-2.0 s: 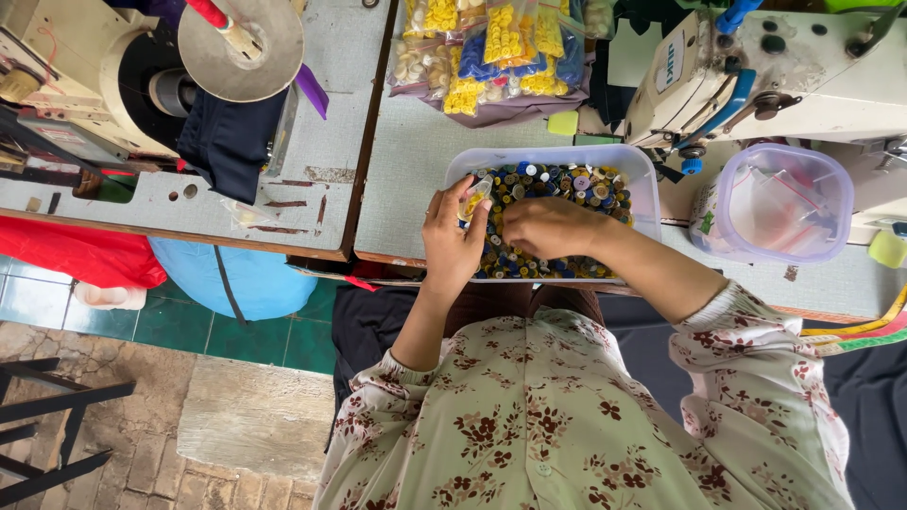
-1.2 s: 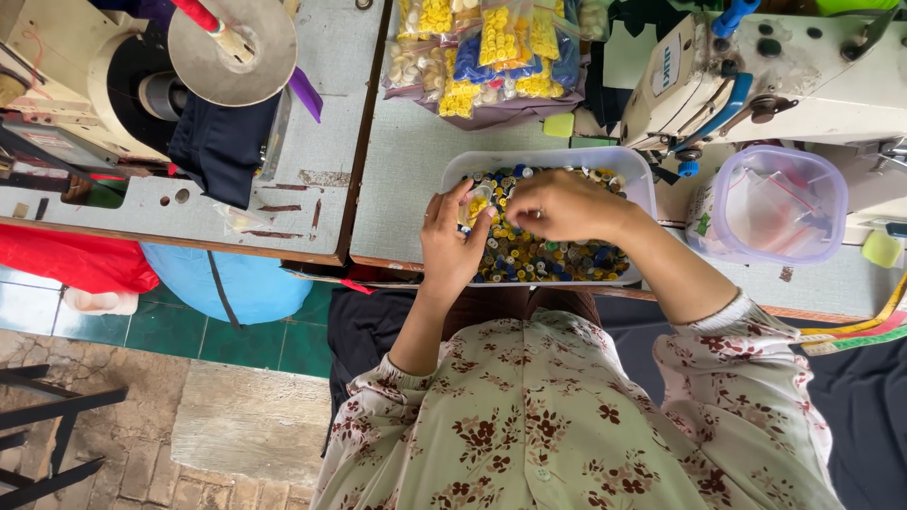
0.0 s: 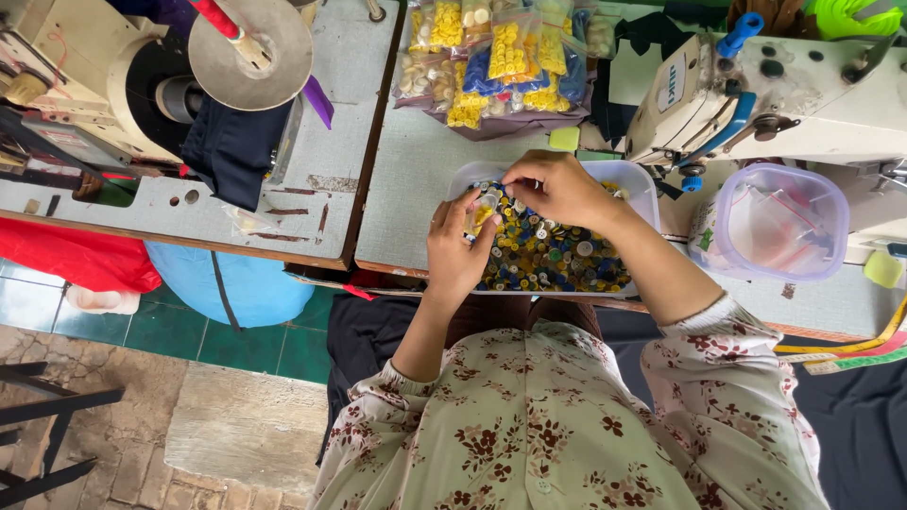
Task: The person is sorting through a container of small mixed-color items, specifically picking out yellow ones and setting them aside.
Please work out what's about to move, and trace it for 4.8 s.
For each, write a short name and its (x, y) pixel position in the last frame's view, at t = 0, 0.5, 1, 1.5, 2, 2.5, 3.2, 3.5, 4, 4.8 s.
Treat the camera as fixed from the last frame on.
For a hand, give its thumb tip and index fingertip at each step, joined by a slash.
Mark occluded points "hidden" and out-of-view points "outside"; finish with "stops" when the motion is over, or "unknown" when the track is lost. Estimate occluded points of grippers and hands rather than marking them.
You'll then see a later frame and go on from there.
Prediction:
right hand: (510, 184)/(504, 186) (509, 215)/(507, 206) (510, 189)/(496, 192) (505, 194)/(504, 196) (495, 209)/(488, 212) (528, 298)/(531, 301) (511, 232)/(505, 228) (509, 233)/(505, 232) (511, 209)/(512, 205) (510, 238)/(500, 230)

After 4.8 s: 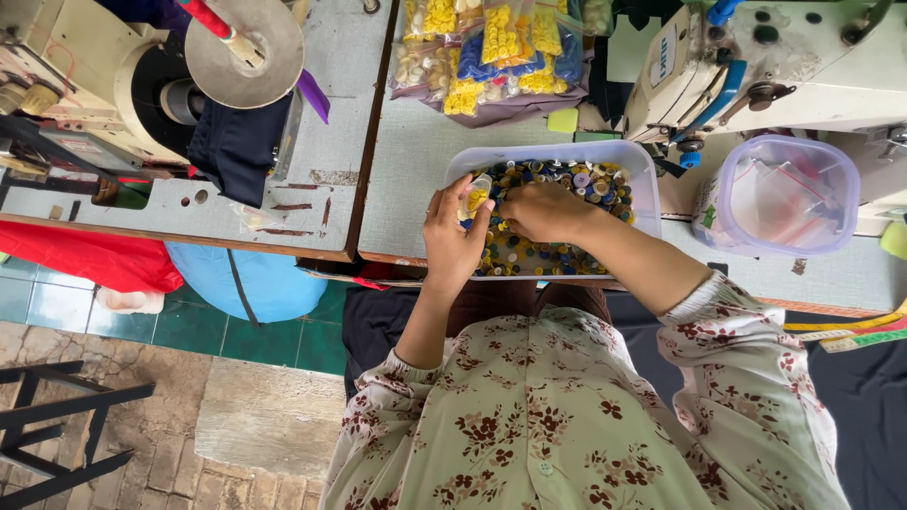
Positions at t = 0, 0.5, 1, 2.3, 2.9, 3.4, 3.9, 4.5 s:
right hand: (513, 224)/(503, 217) (512, 220)/(497, 217) (511, 221)/(510, 223) (504, 189)/(502, 188) (498, 175)/(491, 183) (508, 199)/(497, 192) (501, 202)/(498, 200) (489, 169)/(476, 166)

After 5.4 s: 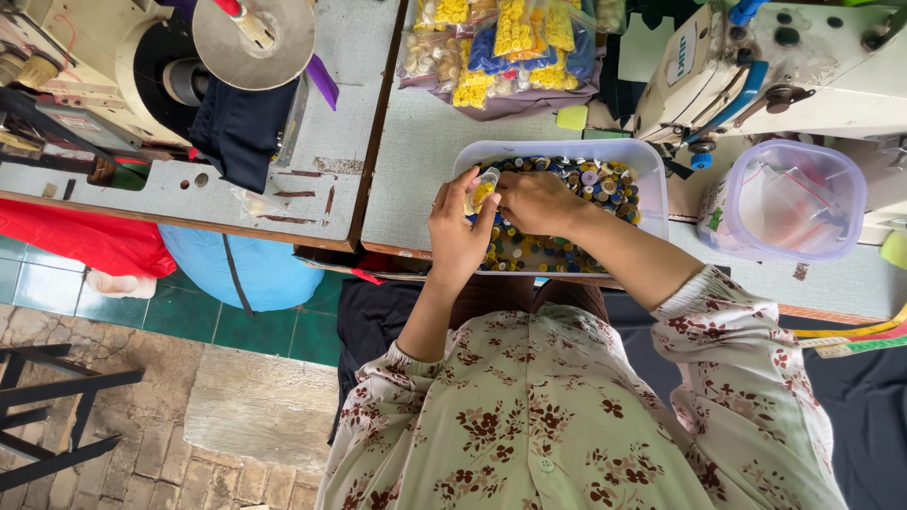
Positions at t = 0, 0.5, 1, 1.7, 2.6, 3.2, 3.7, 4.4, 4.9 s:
right hand: (500, 211)/(498, 204) (503, 206)/(499, 210) (497, 206)/(511, 209) (496, 200)/(500, 199) (520, 209)/(524, 205) (541, 206)/(540, 203) (530, 202)/(525, 204) (532, 209)/(521, 212) (533, 209)/(532, 213)

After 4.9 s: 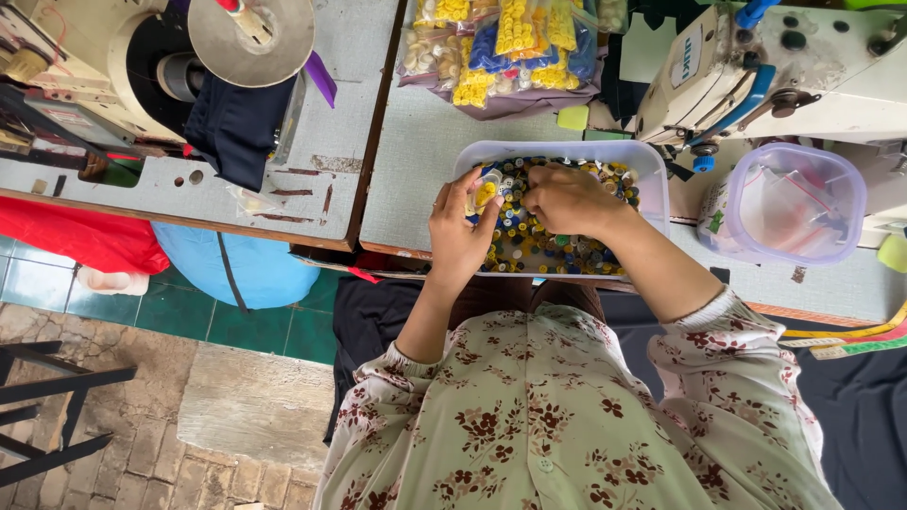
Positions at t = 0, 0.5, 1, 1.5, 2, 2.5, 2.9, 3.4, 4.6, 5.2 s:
right hand: (533, 209)/(531, 213) (523, 214)/(522, 215) (514, 213)/(509, 213) (525, 206)/(510, 213) (523, 215)/(516, 215) (515, 184)/(507, 186) (510, 161)/(491, 164) (540, 186)/(536, 182) (488, 196)/(494, 180) (492, 172)/(478, 163)

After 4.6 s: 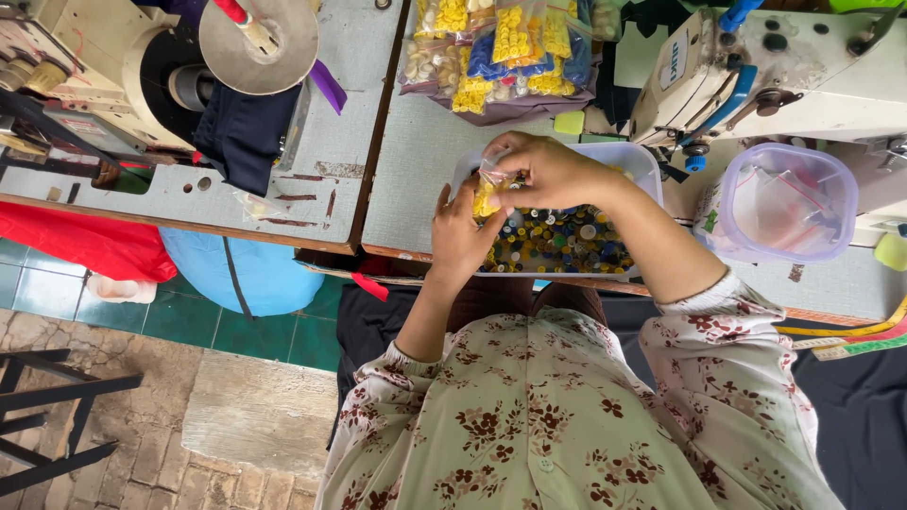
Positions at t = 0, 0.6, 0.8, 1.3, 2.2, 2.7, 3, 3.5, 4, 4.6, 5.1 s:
right hand: (487, 198)/(493, 184) (491, 176)/(477, 167) (520, 208)/(516, 213) (520, 227)/(518, 223) (518, 201)/(510, 205) (509, 169)/(509, 173) (496, 257)/(496, 256) (510, 230)/(507, 233) (499, 188)/(496, 192) (492, 260)/(492, 250) (520, 189)/(521, 190)

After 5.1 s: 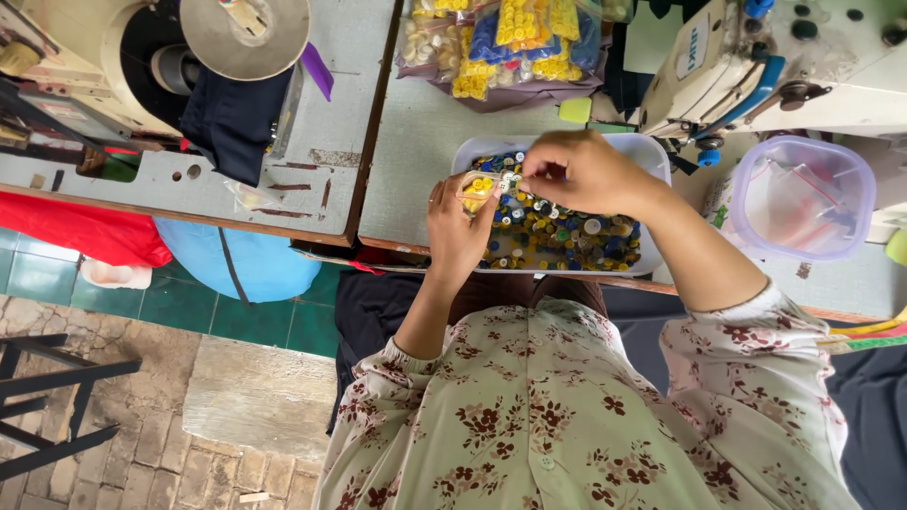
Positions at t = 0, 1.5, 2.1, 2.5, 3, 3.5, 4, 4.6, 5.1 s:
right hand: (524, 181)/(526, 181) (543, 228)/(532, 220) (542, 226)/(537, 225) (543, 236)/(548, 237) (537, 242)/(538, 241) (547, 224)/(555, 223) (553, 213)/(548, 214) (555, 228)/(544, 229) (531, 181)/(528, 185)

